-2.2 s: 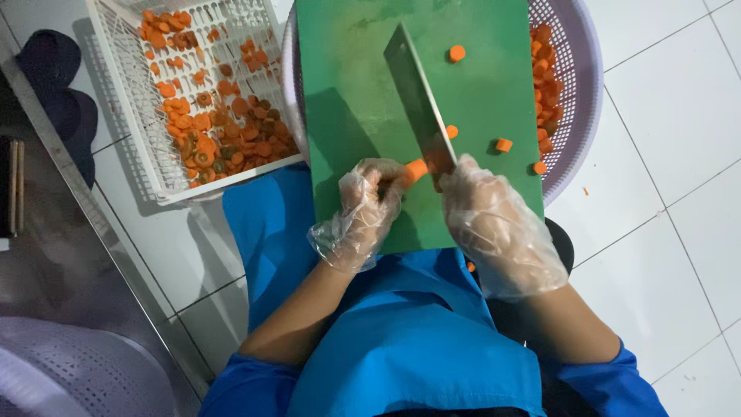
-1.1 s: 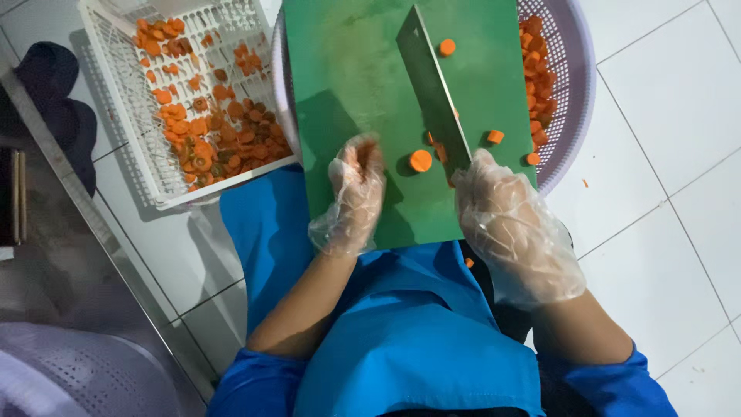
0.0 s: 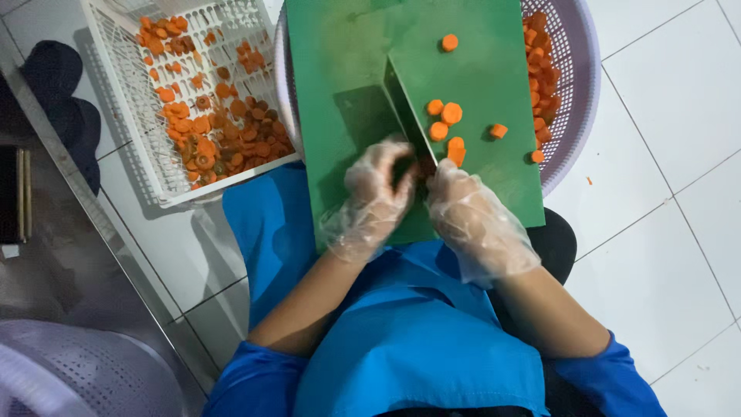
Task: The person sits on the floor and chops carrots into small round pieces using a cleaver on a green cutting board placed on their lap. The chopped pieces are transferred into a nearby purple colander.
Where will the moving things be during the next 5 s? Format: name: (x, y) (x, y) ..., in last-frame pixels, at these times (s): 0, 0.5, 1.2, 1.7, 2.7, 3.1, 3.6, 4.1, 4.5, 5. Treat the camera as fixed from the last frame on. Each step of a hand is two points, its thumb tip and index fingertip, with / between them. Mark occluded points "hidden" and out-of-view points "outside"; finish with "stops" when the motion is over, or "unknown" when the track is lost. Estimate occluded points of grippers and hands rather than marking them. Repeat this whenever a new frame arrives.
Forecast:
steel cleaver: (413, 122) (521, 101) (491, 109) (415, 163) (386, 131) (476, 112) (461, 90) (455, 116) stops
carrot stub: (415, 171) hidden hidden (360, 134) hidden hidden hidden hidden hidden hidden
round carrot slice: hidden hidden hidden (453, 140) (453, 140) (453, 140) (453, 140) (453, 140) (542, 149) (650, 160)
left hand: (405, 172)/(402, 157) (459, 168)/(452, 147) (436, 151)/(443, 149) (369, 140)/(360, 118) (353, 172)/(337, 146) (329, 175)/(305, 154) (320, 172)/(291, 148) (278, 181)/(256, 162) (282, 161)/(260, 155) (293, 168)/(270, 178)
right hand: (438, 184)/(443, 186) (515, 152)/(503, 150) (490, 172)/(488, 177) (457, 215)/(461, 211) (415, 191)/(410, 182) (493, 148)/(490, 138) (465, 136)/(462, 140) (606, 160)/(608, 163) (636, 205)/(642, 205) (603, 160)/(609, 156)

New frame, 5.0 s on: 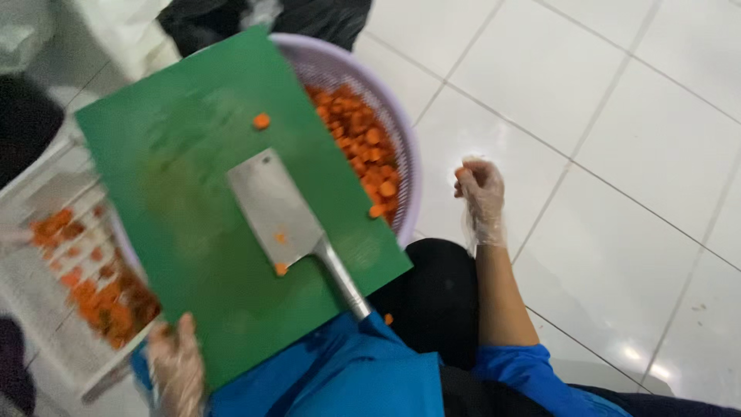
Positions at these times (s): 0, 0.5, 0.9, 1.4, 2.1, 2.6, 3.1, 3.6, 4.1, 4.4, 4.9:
steel cleaver: (284, 217) (284, 217) (284, 217) (253, 232) (147, 240) (220, 205) (235, 190) (238, 254) (284, 257) (332, 196) (292, 221)
left hand: (189, 318)/(178, 333) (204, 311)/(210, 311) (204, 309)/(217, 309) (206, 308)/(215, 313) (164, 264)/(127, 220) (213, 268)/(192, 214) (305, 264)/(271, 220) (323, 302)/(305, 246) (248, 256)/(221, 209) (213, 282)/(168, 258) (264, 258)/(226, 230)
right hand: (457, 171)/(463, 163) (357, 170)/(357, 168) (295, 119)/(269, 110) (313, 278)/(333, 266) (255, 287)/(256, 264) (295, 257)/(296, 242) (298, 255)/(297, 231) (348, 270)/(308, 254) (383, 268)/(349, 253) (402, 236)/(403, 219) (356, 246)/(358, 230)

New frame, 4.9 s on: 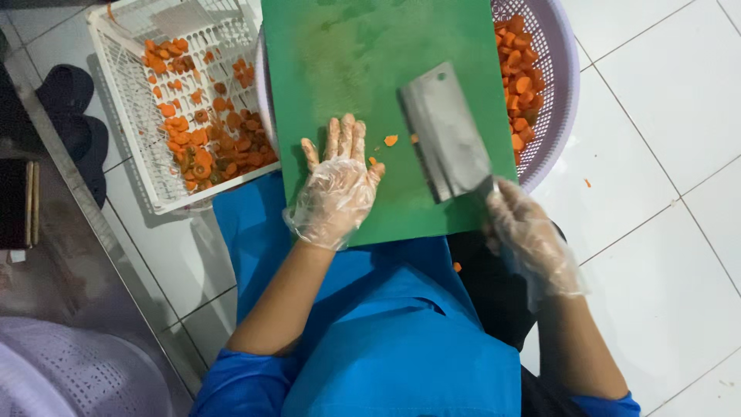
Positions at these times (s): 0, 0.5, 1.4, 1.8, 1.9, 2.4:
steel cleaver: (449, 139) (410, 166) (556, 112) (606, 95) (577, 82) (172, 127)
left hand: (381, 166)/(357, 122) (407, 189)/(390, 137) (546, 90)/(531, 48) (509, 163)/(490, 116) (523, 221)/(519, 180) (209, 182)/(228, 198)
right hand: (488, 195)/(483, 181) (454, 217)/(443, 207) (578, 173)/(562, 157) (555, 203)/(575, 175) (511, 228)/(547, 187) (413, 231)/(413, 212)

